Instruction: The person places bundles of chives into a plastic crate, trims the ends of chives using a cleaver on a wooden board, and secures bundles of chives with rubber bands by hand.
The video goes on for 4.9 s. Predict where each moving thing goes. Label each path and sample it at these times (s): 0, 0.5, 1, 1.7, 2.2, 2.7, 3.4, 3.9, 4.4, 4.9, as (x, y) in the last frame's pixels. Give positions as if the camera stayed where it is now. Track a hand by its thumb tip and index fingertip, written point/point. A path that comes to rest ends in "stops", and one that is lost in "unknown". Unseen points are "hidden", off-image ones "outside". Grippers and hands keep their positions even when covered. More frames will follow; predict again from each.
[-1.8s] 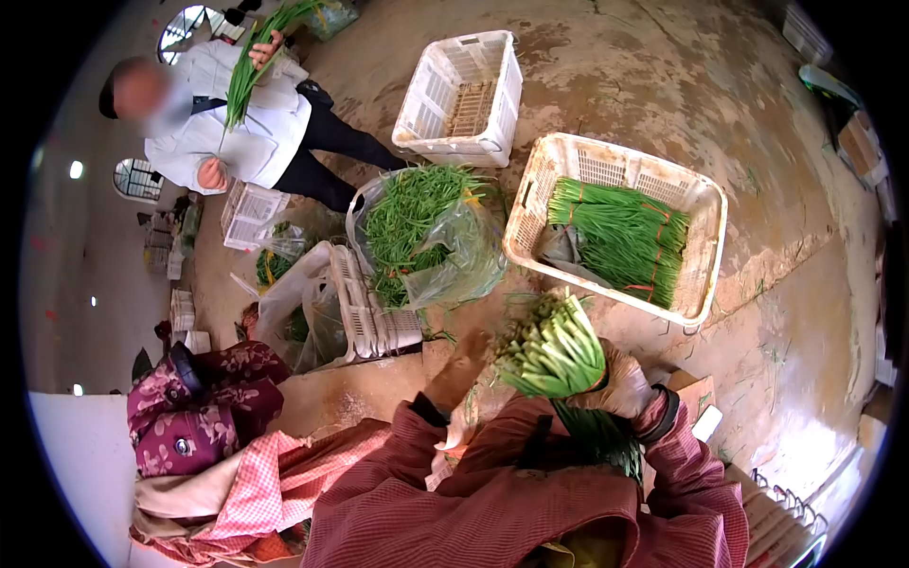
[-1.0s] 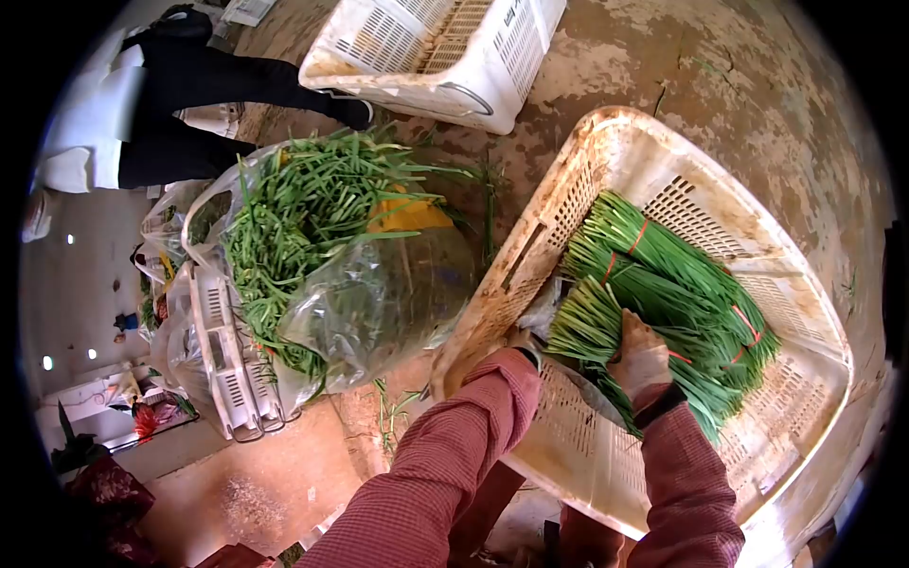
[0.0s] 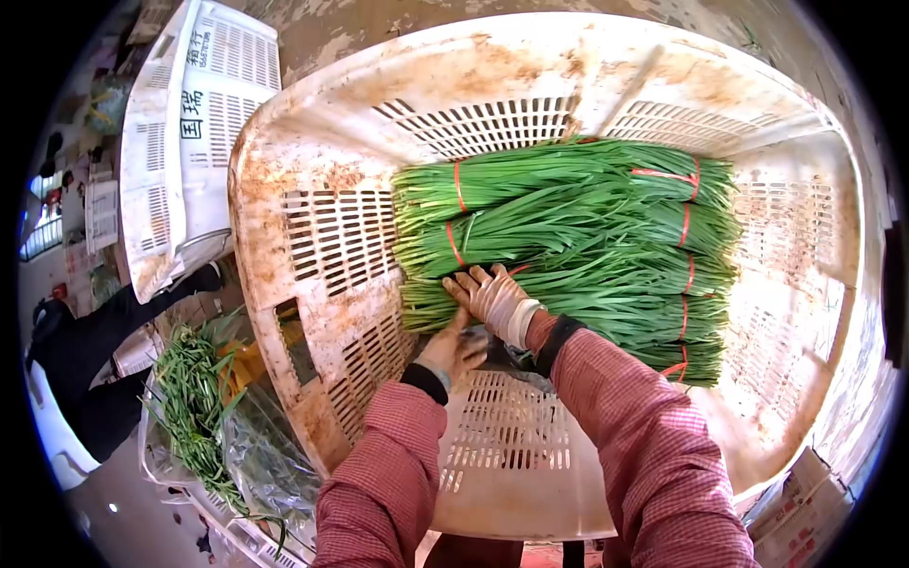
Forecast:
tied bundle of green chives: (525, 301) (539, 294) (568, 306) (664, 501) hidden hidden hidden hidden hidden hidden
tied bundle of green chives: hidden hidden hidden hidden hidden outside outside outside (723, 532) (722, 525)
steel cleaver: (763, 521) (763, 521) (763, 521) (763, 521) (763, 521) (763, 521) (763, 521) (763, 521) (763, 512) (754, 551)
left hand: (466, 309)/(473, 318) (549, 310)/(560, 222) (552, 302)/(560, 215) outside/(517, 555) outside outside outside unknown
right hand: (478, 303)/(449, 275) (617, 191)/(615, 186) (834, 451)/(833, 444) outside outside outside outside outside (732, 519)/(758, 505) (718, 566)/(719, 560)

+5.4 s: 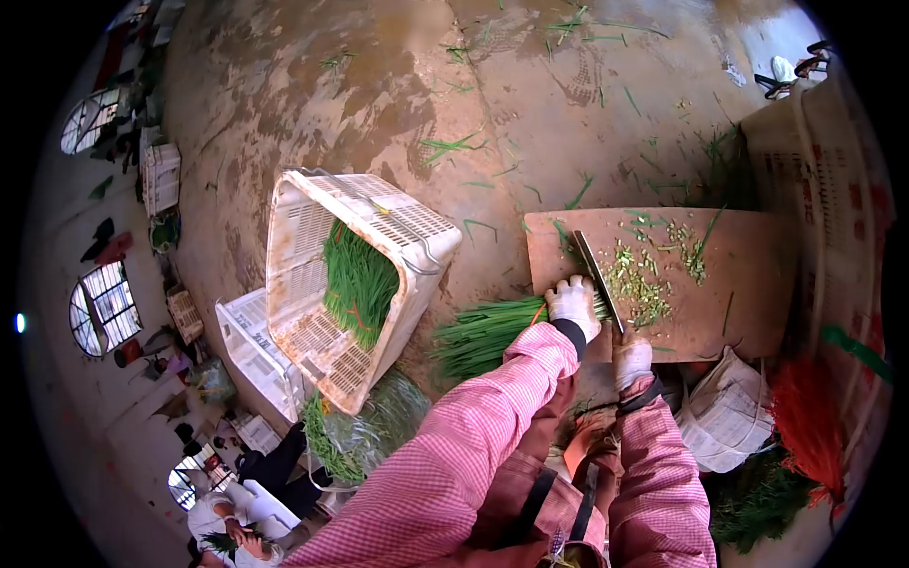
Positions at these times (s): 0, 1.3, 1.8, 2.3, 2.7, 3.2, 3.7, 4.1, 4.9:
tied bundle of green chives: (511, 324) (270, 517) (261, 507) (233, 505) (211, 503) (210, 491) (268, 528) (273, 545) outside
steel cleaver: (601, 287) hidden hidden hidden hidden hidden (607, 323) stops
left hand: (585, 317)/(581, 286) (344, 556)/(343, 528) (258, 506)/(258, 496) (236, 517)/(232, 508) (221, 514)/(214, 502) (215, 499)/(213, 488) (270, 544)/(270, 519) (275, 564)/(278, 537) outside/(273, 562)
right hand: (612, 328)/(618, 332) (284, 552)/(293, 533) (256, 520)/(270, 503) (221, 502)/(216, 465) (174, 499)/(161, 488) (177, 479)/(172, 470) (338, 481)/(342, 483) outside outside

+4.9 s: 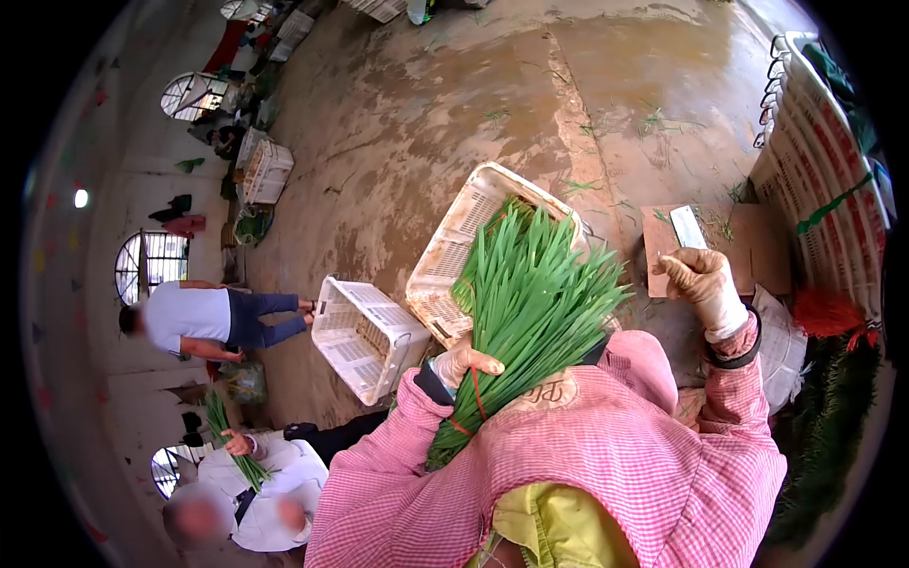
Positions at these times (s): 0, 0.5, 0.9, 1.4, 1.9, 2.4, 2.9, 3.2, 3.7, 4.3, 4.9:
tied bundle of green chives: (518, 341) (514, 326) (516, 327) (530, 328) (540, 337) (545, 342) (529, 338) (513, 330) (509, 258) (495, 336) (486, 324)
left hand: (496, 369)/(518, 330) (485, 350)/(514, 331) (479, 339)/(507, 331) (515, 349)/(529, 318) (524, 365)/(538, 329) (543, 361)/(545, 323) (534, 348)/(545, 343) (514, 336)/(517, 311) (486, 269)/(485, 250) (477, 333)/(471, 314) (481, 331)/(478, 315)
right hand: (662, 267)/(658, 271) (601, 309)/(602, 300) (680, 272)/(687, 244) (669, 306)/(670, 295) (595, 274)/(588, 237) (636, 276)/(631, 213) (554, 314)/(552, 310) (654, 264)/(659, 246) (506, 311)/(500, 288) (588, 325)/(585, 314) (524, 310)/(515, 289)

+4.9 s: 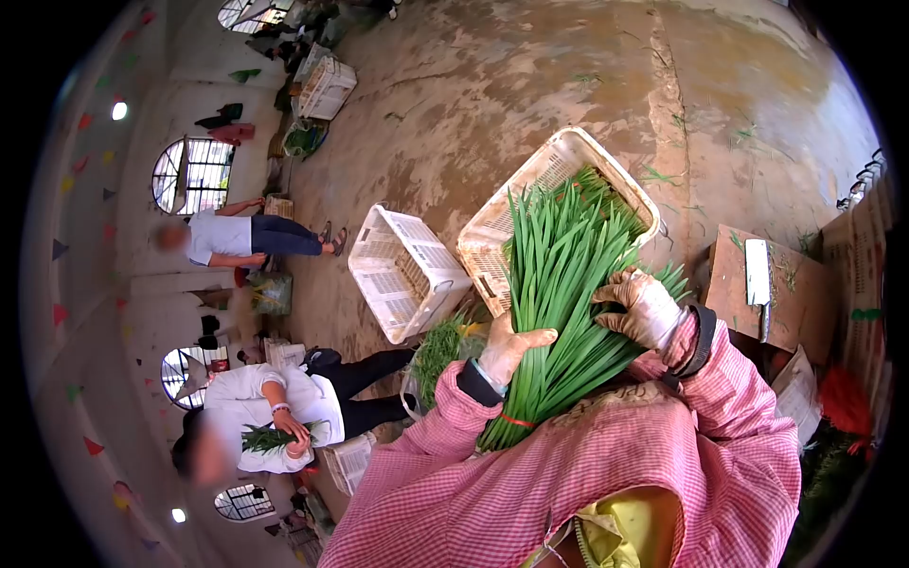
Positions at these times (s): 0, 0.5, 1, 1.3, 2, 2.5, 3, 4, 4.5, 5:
tied bundle of green chives: (557, 327) (583, 325) (571, 341) (579, 333) (582, 330) (579, 324) (588, 333) (592, 355) (591, 253) (586, 287)
left hand: (550, 334)/(549, 312) (577, 342)/(570, 301) (561, 346)/(560, 308) (565, 351)/(567, 312) (563, 335)/(571, 305) (561, 328)/(567, 302) (577, 347)/(584, 311) (590, 355)/(593, 322) (579, 255)/(562, 222) (587, 282)/(584, 265)
right hand: (601, 323)/(598, 298) (597, 334)/(607, 329) (732, 372)/(742, 332) (743, 265)/(739, 242) (741, 360)/(755, 318) (736, 331)/(736, 316) (710, 374)/(715, 348) (606, 321)/(611, 319) (596, 297)/(591, 279) (597, 287)/(594, 267)

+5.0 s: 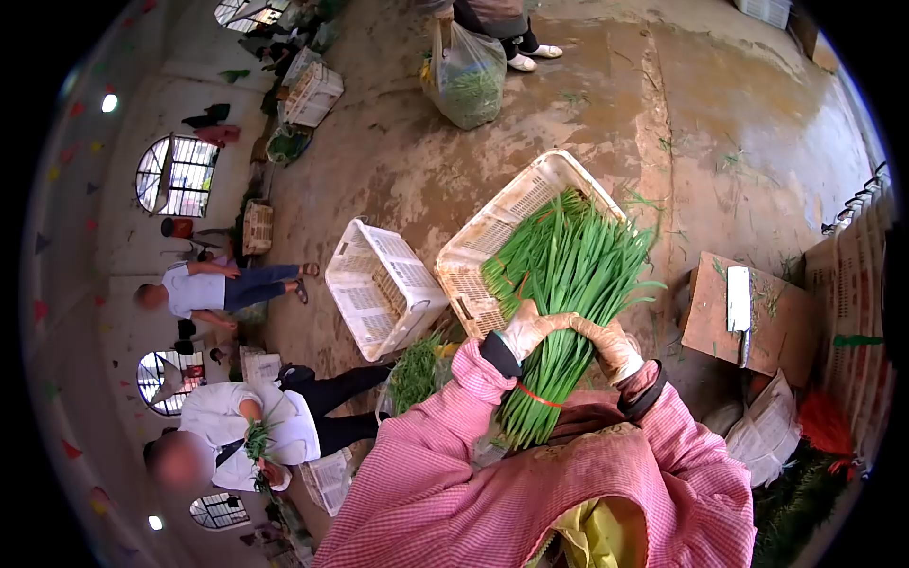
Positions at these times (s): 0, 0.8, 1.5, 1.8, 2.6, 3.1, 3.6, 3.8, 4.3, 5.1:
tied bundle of green chives: (568, 324) (521, 351) (505, 386) (511, 362) (523, 311) (542, 328) (560, 334) (565, 330) stops
left hand: (569, 320)/(566, 300) (527, 344)/(521, 324) (485, 385)/(491, 351) unknown
right hand: (579, 326)/(577, 303) (587, 265)/(578, 219) (731, 285)/(734, 235) (595, 318)/(544, 276) (585, 343)/(584, 321) (559, 350)/(553, 328) (595, 337)/(592, 328) (603, 336)/(598, 317) (652, 260)/(645, 243) (618, 373)/(638, 328)

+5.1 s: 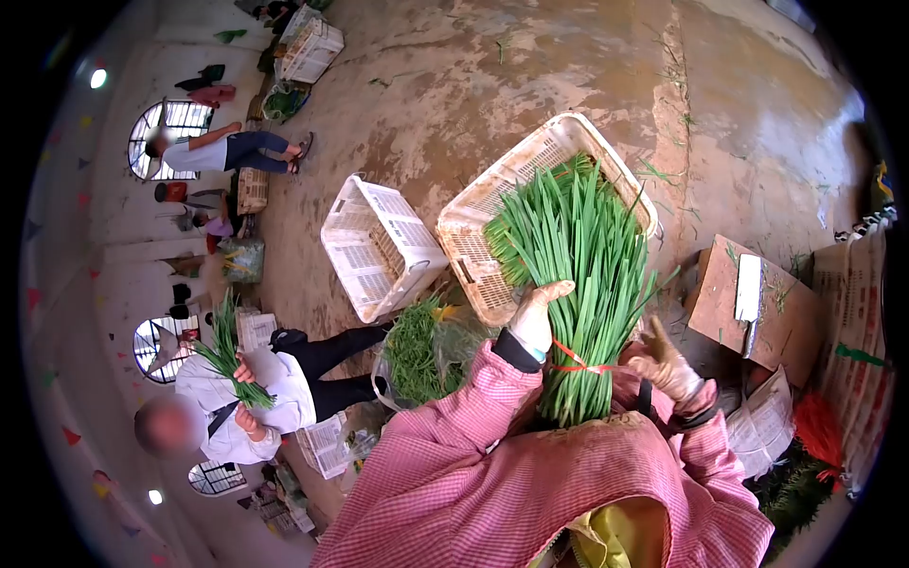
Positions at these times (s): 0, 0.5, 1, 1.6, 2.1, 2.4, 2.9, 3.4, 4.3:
tied bundle of green chives: (582, 301) (573, 299) (579, 313) (587, 309) (592, 312) (587, 306) (600, 308) (584, 311) (532, 252)
left hand: (548, 287)/(561, 287) (562, 283)/(575, 279) (554, 304)/(570, 295) (566, 312)/(577, 296) (565, 309)/(580, 299) (563, 311)/(577, 300) (584, 317)/(592, 297) (574, 295)/(586, 289) (498, 264)/(521, 246)
right hand: (633, 359)/(654, 312) (591, 351)/(587, 309) (615, 330)/(610, 298) (662, 274)/(660, 261) (645, 291)/(638, 266) (668, 288)/(667, 286) (664, 249)/(654, 230) (641, 357)/(646, 299) (640, 269)/(648, 233)

